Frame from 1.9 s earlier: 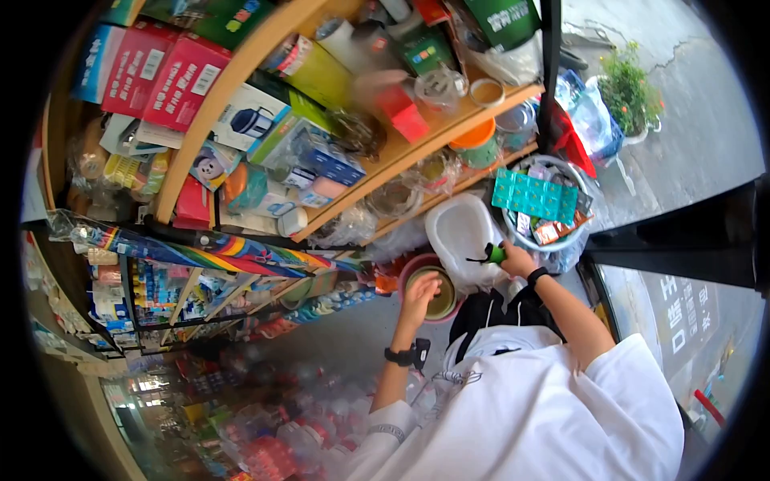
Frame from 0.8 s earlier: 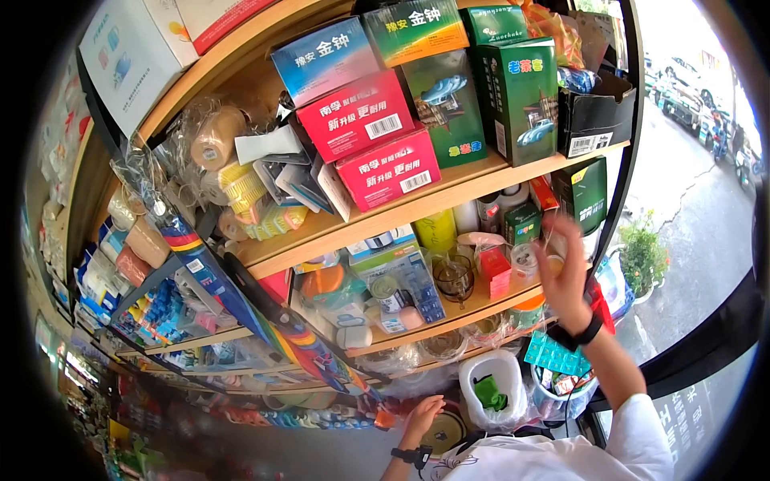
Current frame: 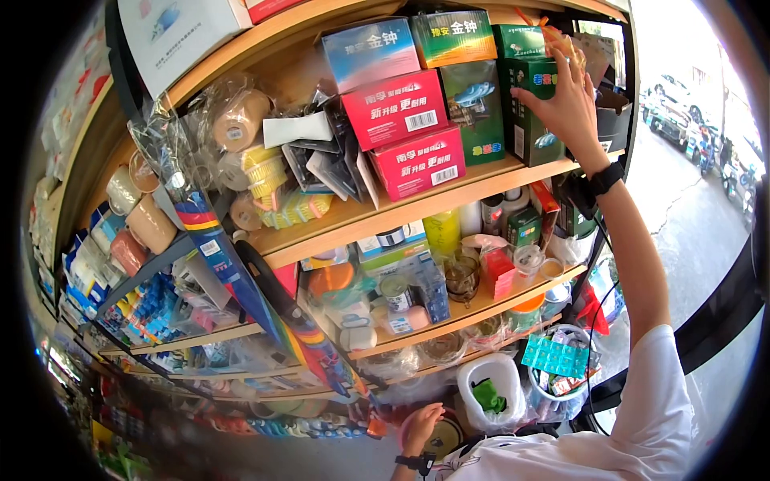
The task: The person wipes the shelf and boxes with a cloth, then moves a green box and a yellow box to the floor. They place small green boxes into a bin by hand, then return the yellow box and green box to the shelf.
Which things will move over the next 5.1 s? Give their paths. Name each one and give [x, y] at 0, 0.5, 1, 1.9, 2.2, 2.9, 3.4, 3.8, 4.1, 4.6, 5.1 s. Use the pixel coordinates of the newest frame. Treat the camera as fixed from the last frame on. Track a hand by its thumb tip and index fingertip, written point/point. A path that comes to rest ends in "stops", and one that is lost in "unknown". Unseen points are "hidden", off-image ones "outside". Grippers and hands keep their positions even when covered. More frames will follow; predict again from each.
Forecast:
dark green box: [533, 111] [545, 114] [563, 184] [587, 364] [590, 340] [573, 331] [573, 338] stops
left hand: [438, 406]/[440, 402] [445, 405]/[447, 401] [458, 405]/[459, 400] [484, 412]/[483, 407] [487, 419]/[484, 415] [497, 431]/[490, 427] [502, 422]/[496, 418] [500, 420]/[493, 416] [497, 421]/[490, 417] [488, 414]/[482, 409] [483, 391]/[479, 384]
right hand: [520, 87]/[556, 45] [533, 87]/[567, 57] [567, 184]/[586, 122] [580, 371]/[600, 348] [583, 346]/[602, 324] [570, 331]/[584, 314] [575, 335]/[591, 318] [576, 328]/[594, 314] [578, 328]/[592, 317] [582, 323]/[580, 316] [581, 73]/[581, 58]

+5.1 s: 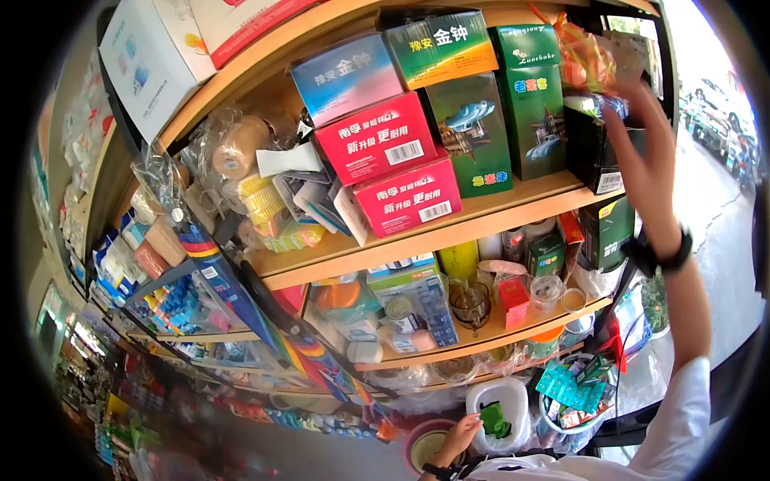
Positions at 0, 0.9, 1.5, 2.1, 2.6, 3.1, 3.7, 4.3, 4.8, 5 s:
dark green box: [527, 47] [518, 43] [567, 62] [603, 371] [600, 397] [599, 380] stops
left hand: [481, 420]/[480, 412] [462, 409]/[463, 401] [466, 417]/[467, 411] [502, 421]/[504, 415] [497, 439]/[498, 433] [487, 446]/[487, 440] [487, 439]/[486, 434] [490, 436]/[489, 431] [488, 427]/[489, 423] [495, 414]/[496, 406]
right hand: [593, 86]/[593, 65] [508, 56]/[529, 15] [599, 81]/[615, 25] [638, 384]/[649, 326] [605, 400]/[615, 380] [604, 381]/[616, 361] [598, 379]/[611, 362] [593, 383]/[606, 367] [600, 351]/[602, 341] [616, 262]/[623, 241]

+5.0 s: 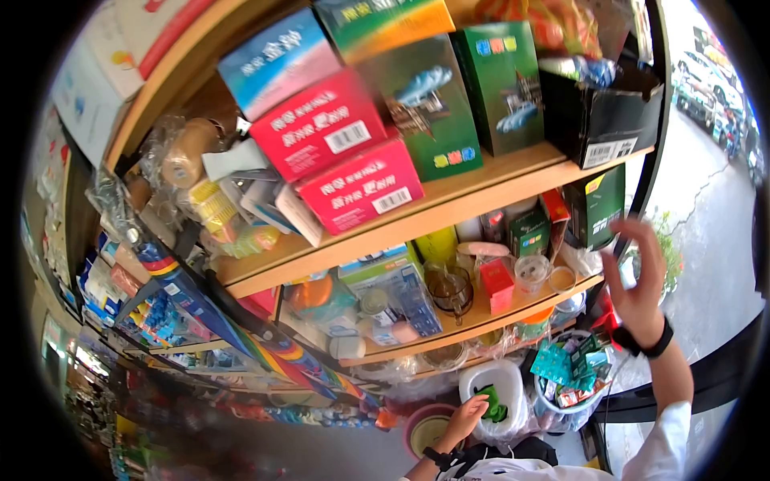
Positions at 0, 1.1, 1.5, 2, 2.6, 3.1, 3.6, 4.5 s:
dark green box: [503, 88] [507, 85] [530, 125] [475, 332] [431, 370] [427, 371] [434, 378] [431, 380]
left hand: [486, 403]/[486, 395] [450, 404]/[452, 396] [450, 406]/[451, 397] [527, 412]/[434, 357] [457, 421]/[411, 393] [446, 420]/[404, 389] [450, 422]/[409, 392] [445, 424]/[406, 397]
right hand: [611, 251]/[619, 227] [493, 70]/[513, 15] [518, 96]/[535, 8] [449, 433]/[451, 373] [391, 59]/outside [364, 43]/outside [384, 43]/outside [395, 32]/outside

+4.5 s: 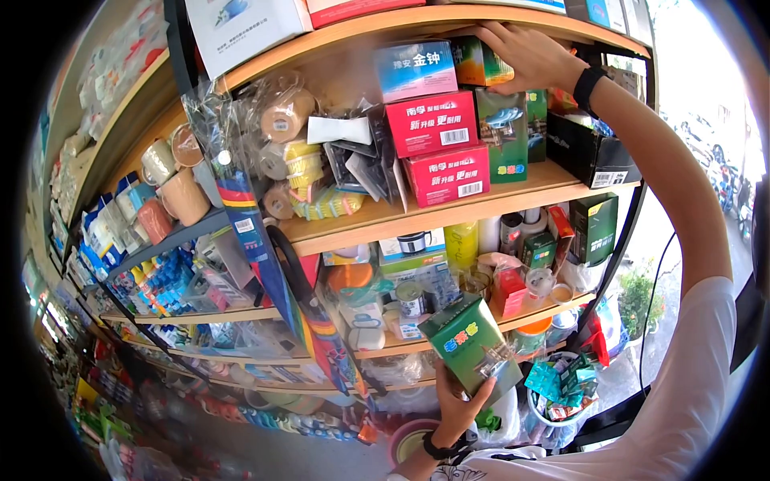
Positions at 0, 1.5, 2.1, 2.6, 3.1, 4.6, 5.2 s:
dark green box: [470, 349] [481, 348] [486, 354] [506, 349] [527, 348] [554, 380] [555, 384]
yellow and green battery box: [484, 60] [489, 64] [495, 66] [547, 112] [615, 252] [617, 403] [595, 379]
left hand: [494, 375]/[462, 351] [500, 377]/[472, 352] [505, 382]/[478, 361] [521, 381]/[494, 351] [538, 377]/[515, 353] [554, 395]/[545, 385] [557, 345]/[571, 360]
right hand: [495, 78]/[476, 24] [500, 99]/[478, 40] [513, 91]/[488, 43] [575, 153]/[577, 102] [646, 316]/[658, 323] [630, 448]/[625, 440] [620, 411]/[614, 405]

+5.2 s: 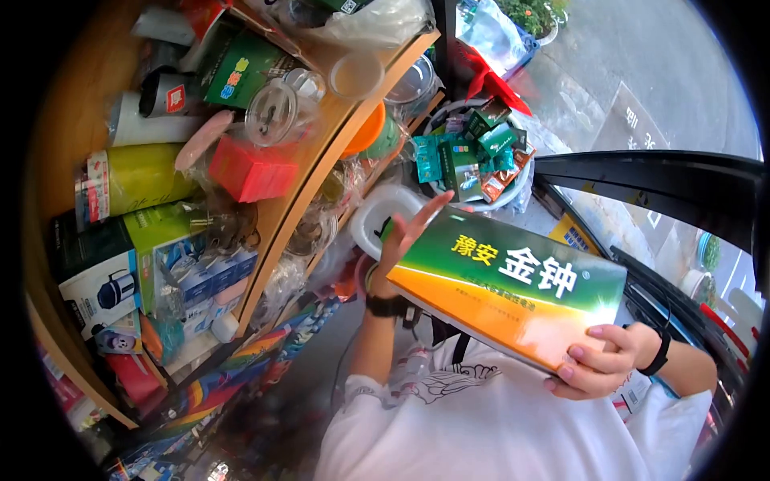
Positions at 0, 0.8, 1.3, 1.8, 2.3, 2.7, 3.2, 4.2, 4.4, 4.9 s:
yellow and green battery box: [505, 286] [449, 400] [435, 429] [442, 439] [448, 464] [474, 453] [489, 446] [472, 414] [451, 407] [456, 411]
left hand: [397, 206]/[451, 190] [318, 413]/[334, 346] [314, 443]/[327, 366] [401, 453]/[318, 376] [417, 465]/[314, 458] [421, 443]/[368, 450] [427, 445]/[406, 418] [374, 402]/[405, 350] [378, 405]/[388, 373] [411, 428]/[373, 351]
right hand: [567, 364]/[548, 376] [548, 414]/[526, 455] [526, 423]/[501, 462] [532, 439]/[543, 466] [550, 459]/[546, 478] [570, 456]/[549, 474] [558, 471]/[561, 447] [543, 446]/[519, 455] [526, 453]/[510, 467] [518, 431]/[501, 426]

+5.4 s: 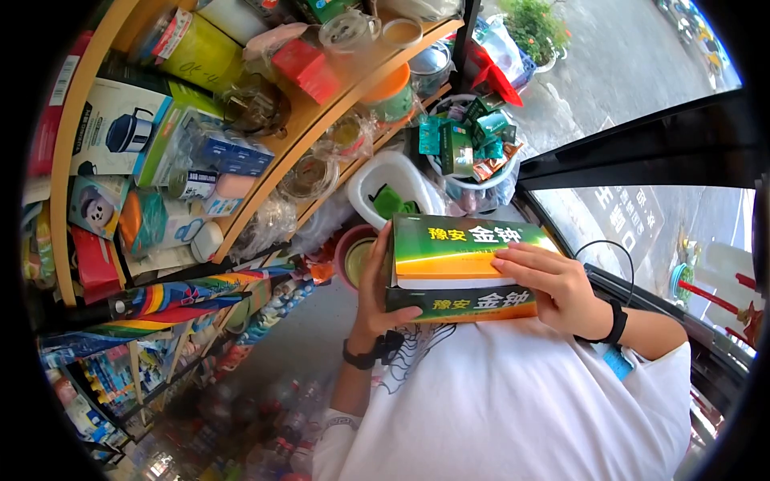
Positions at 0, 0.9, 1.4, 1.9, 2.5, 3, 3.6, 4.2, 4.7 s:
yellow and green battery box: [472, 267] [457, 260] [450, 262] [447, 265] [451, 263] [460, 257] [443, 248] [444, 243] [436, 260]
left hand: [423, 309]/[386, 219] [432, 312]/[379, 224] [430, 309]/[373, 227] [428, 311]/[372, 230] [432, 307]/[374, 227] [417, 299]/[388, 232] [390, 270]/[374, 225] [395, 264]/[376, 227] [376, 277]/[372, 262]
right hand: [537, 286]/[502, 259] [491, 279]/[474, 254] [486, 276]/[458, 269] [471, 272]/[460, 268] [452, 274]/[441, 266] [454, 302]/[425, 273] [527, 270]/[509, 213] [512, 263]/[505, 215] [492, 286]/[490, 238]

